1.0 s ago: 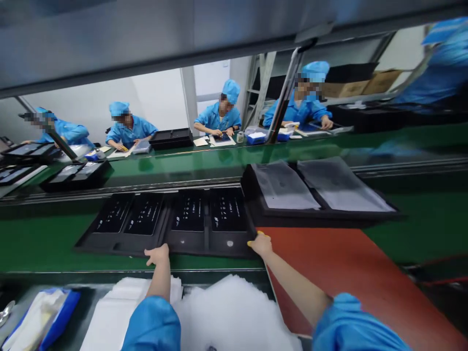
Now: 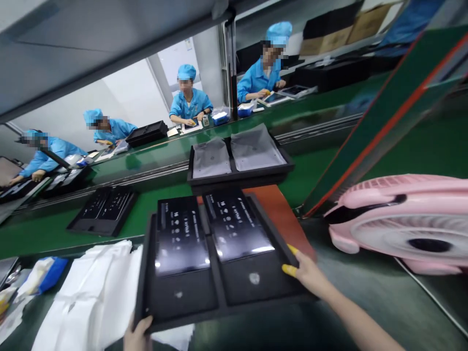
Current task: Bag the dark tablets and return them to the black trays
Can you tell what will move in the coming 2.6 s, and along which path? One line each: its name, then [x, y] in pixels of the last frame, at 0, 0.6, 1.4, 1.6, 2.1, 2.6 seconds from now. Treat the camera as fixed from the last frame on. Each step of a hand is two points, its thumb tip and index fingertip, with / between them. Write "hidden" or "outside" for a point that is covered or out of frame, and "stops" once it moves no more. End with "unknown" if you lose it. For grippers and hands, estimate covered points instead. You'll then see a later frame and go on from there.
black tray: [218, 263] [257, 267] [248, 259] stops
dark tablet: [236, 224] [273, 235] [273, 226] [273, 226] [260, 222] [314, 252]
dark tablet: [180, 235] [217, 253] [212, 235] stops
translucent white bag: [135, 292] [135, 292] [135, 292] [162, 292] [219, 344] [224, 340]
right hand: [281, 266]/[275, 247] [268, 303]/[263, 288] [245, 298]/[246, 297] [244, 251]/[239, 237] [242, 197]/[246, 192] [300, 240]/[304, 216]

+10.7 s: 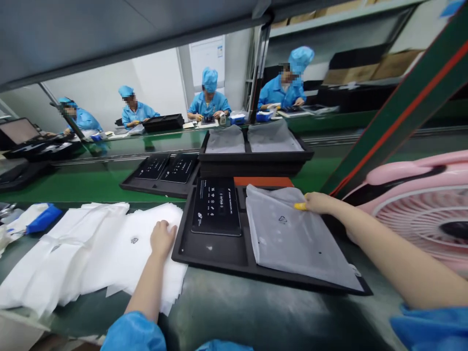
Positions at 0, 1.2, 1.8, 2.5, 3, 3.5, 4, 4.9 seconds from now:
dark tablet: [289, 232] [297, 227] stops
dark tablet: [216, 205] [248, 194] [339, 263] [275, 304] [263, 284] [257, 268] [247, 247] [219, 217]
translucent white bag: [291, 234] [299, 228] stops
translucent white bag: [143, 252] [144, 251] [184, 285] [177, 307] [193, 262] [237, 284] [242, 249] [220, 218]
left hand: [173, 227]/[169, 227] [138, 228]/[143, 231] [236, 292]/[231, 292] [191, 261]/[192, 274] [245, 319]/[243, 297] [308, 301]/[301, 274] [210, 221]/[200, 217] [203, 201]/[202, 203]
right hand: [295, 205]/[304, 203] [247, 181]/[254, 175] [431, 302]/[418, 280] outside/[331, 349] [305, 296]/[297, 281] unknown

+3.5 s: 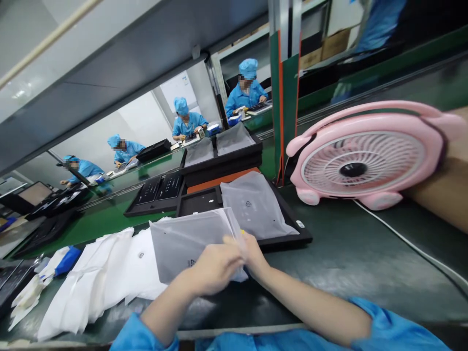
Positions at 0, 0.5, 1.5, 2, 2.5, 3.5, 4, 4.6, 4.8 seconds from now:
black tray: [233, 216] [233, 216] [233, 216] [233, 216] [229, 216] [221, 148] [218, 145] stops
black tray: [156, 195] [156, 195] [156, 195] [156, 195] [156, 195] [156, 195] [160, 191] [178, 216] [189, 219]
dark tablet: [252, 205] [252, 205] [252, 205] [252, 205] [254, 207] [234, 136] stops
dark tablet: [217, 239] [198, 222] [204, 216] [202, 217] [198, 213] [201, 149] stops
dark tablet: [169, 186] [169, 186] [169, 186] [169, 186] [169, 186] [169, 186] [172, 182] [188, 202] [202, 202]
dark tablet: [149, 191] [149, 191] [149, 191] [149, 191] [149, 191] [149, 191] [151, 189] [165, 201] [171, 202]
translucent white bag: [254, 205] [254, 205] [254, 205] [254, 205] [255, 207] [234, 135] stops
translucent white bag: [196, 248] [196, 225] [205, 216] [202, 216] [197, 213] [201, 149] stops
left hand: [234, 243]/[234, 230] [175, 214]/[173, 214] [189, 207]/[189, 208] [181, 218]/[174, 212] [177, 223]/[176, 225] [180, 165]/[177, 163] [184, 191]/[182, 192] [174, 222]/[178, 220] [143, 231]/[136, 232]

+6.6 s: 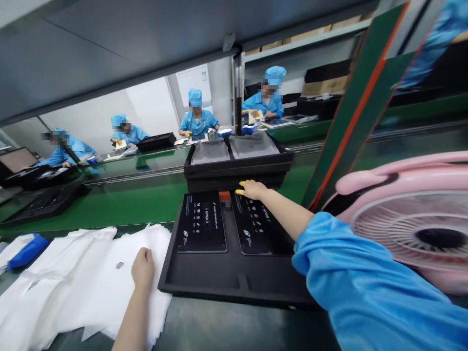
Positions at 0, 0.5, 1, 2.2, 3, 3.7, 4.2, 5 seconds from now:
dark tablet: [260, 223] [281, 217] [347, 283] [253, 343] [225, 312] [229, 292] [248, 311] [273, 238]
translucent white bag: [128, 278] [131, 270] [178, 333] [156, 301] [217, 323] [218, 304] [245, 309] [275, 238]
left hand: [148, 250]/[152, 255] [132, 249]/[136, 251] [234, 346]/[236, 348] [212, 335]/outside [230, 308]/[220, 286] [202, 299]/[195, 288] [214, 298]/[210, 283] [247, 214]/[245, 213]
right hand: [239, 191]/[241, 187] [245, 181]/[259, 179] outside/[451, 293] outside/[288, 343] [271, 328]/[278, 321] [330, 277]/[321, 255] [308, 270]/[297, 221] outside

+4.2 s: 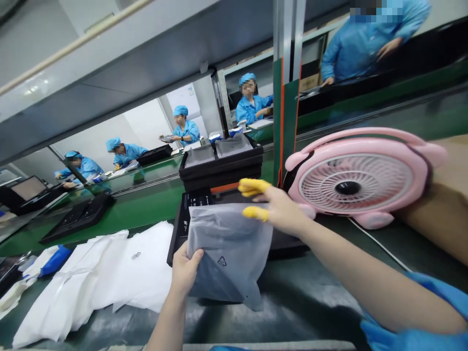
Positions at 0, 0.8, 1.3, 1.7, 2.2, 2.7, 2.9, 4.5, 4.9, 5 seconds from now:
dark tablet: [227, 252] [254, 214] stops
dark tablet: [197, 202] [197, 202] [197, 202] [197, 202] [198, 210] [199, 209] [251, 211] [228, 256] [210, 257] [203, 257]
translucent white bag: [227, 253] [256, 214] stops
translucent white bag: [143, 265] [143, 265] [143, 265] [143, 265] [139, 259] [139, 260] [159, 283] [179, 245] [195, 263] [204, 257]
left hand: [203, 245]/[203, 242] [230, 197]/[230, 198] [161, 236]/[159, 237] [162, 241]/[163, 243] [158, 241]/[161, 243] [140, 240]/[143, 243] [191, 267]/[191, 276] [202, 271]/[202, 285] [243, 264]/[243, 274] [215, 248]/[212, 240]
right hand: [242, 206]/[241, 184] [232, 284]/[234, 286] [231, 269]/[229, 271] [194, 204]/[191, 198] [184, 184]/[192, 184] [203, 200]/[208, 192] [280, 209]/[286, 196] [248, 254]/[250, 246] unknown

